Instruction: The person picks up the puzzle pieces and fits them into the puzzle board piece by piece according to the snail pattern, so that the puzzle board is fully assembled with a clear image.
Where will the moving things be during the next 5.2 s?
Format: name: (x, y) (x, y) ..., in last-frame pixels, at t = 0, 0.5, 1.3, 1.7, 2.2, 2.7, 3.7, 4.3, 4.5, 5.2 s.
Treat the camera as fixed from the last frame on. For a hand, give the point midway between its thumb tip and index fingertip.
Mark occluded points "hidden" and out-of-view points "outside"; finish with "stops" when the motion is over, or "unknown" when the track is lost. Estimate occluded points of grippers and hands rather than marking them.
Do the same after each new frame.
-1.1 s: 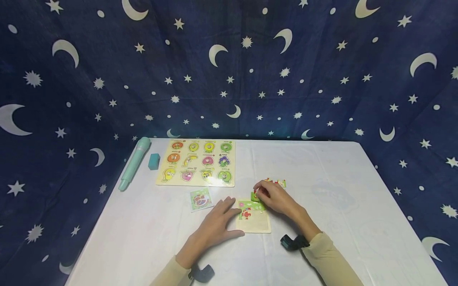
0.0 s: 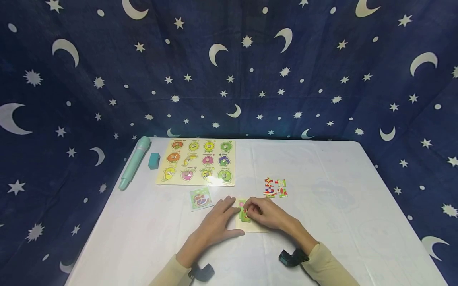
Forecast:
green corner puzzle piece: (245, 216) (244, 223) stops
right hand: (248, 213) (246, 220) (245, 223) (244, 222) (251, 204) (262, 188) (269, 182) (268, 181) (268, 180) (265, 185)

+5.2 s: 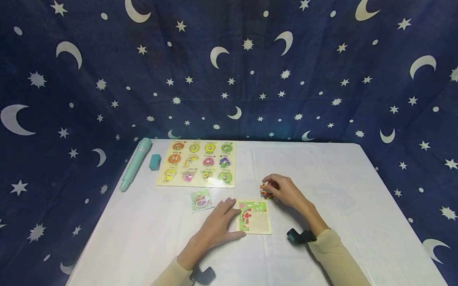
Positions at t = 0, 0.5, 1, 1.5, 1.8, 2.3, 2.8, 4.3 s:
red patterned center puzzle piece: (266, 191) (258, 204) (254, 213) (252, 216) stops
right hand: (265, 186) (260, 199) (256, 208) (255, 212) (253, 218) (252, 217) (253, 216) (271, 195)

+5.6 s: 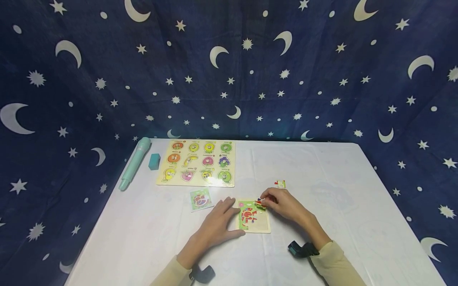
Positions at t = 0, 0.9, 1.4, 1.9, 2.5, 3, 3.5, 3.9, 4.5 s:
purple, red and green edge puzzle piece: (260, 204) (251, 222) stops
right hand: (263, 203) (254, 224) (252, 224) (252, 225) (257, 212) (267, 197) (274, 188) (278, 184) (280, 184)

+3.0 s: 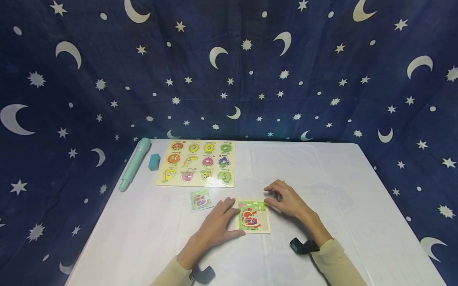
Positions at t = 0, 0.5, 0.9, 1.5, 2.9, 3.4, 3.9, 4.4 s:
green and white puzzle piece with red tab: (280, 184) (280, 184) (279, 184) (280, 184) (275, 186) (266, 199) (260, 211) (260, 214)
right hand: (267, 198) (274, 188) (278, 185) (280, 184) (278, 184) (270, 198) (264, 210) (263, 213)

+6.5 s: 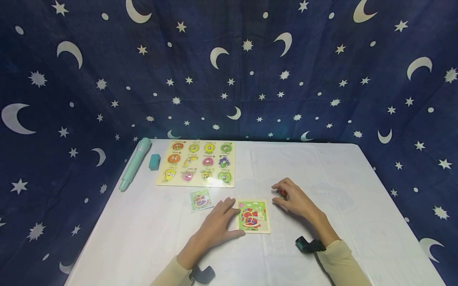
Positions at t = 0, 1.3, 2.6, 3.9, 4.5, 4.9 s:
red and green corner puzzle piece: (283, 193) (283, 192) (270, 211) (263, 224) stops
right hand: (275, 195) (282, 193) (272, 207) (263, 223) stops

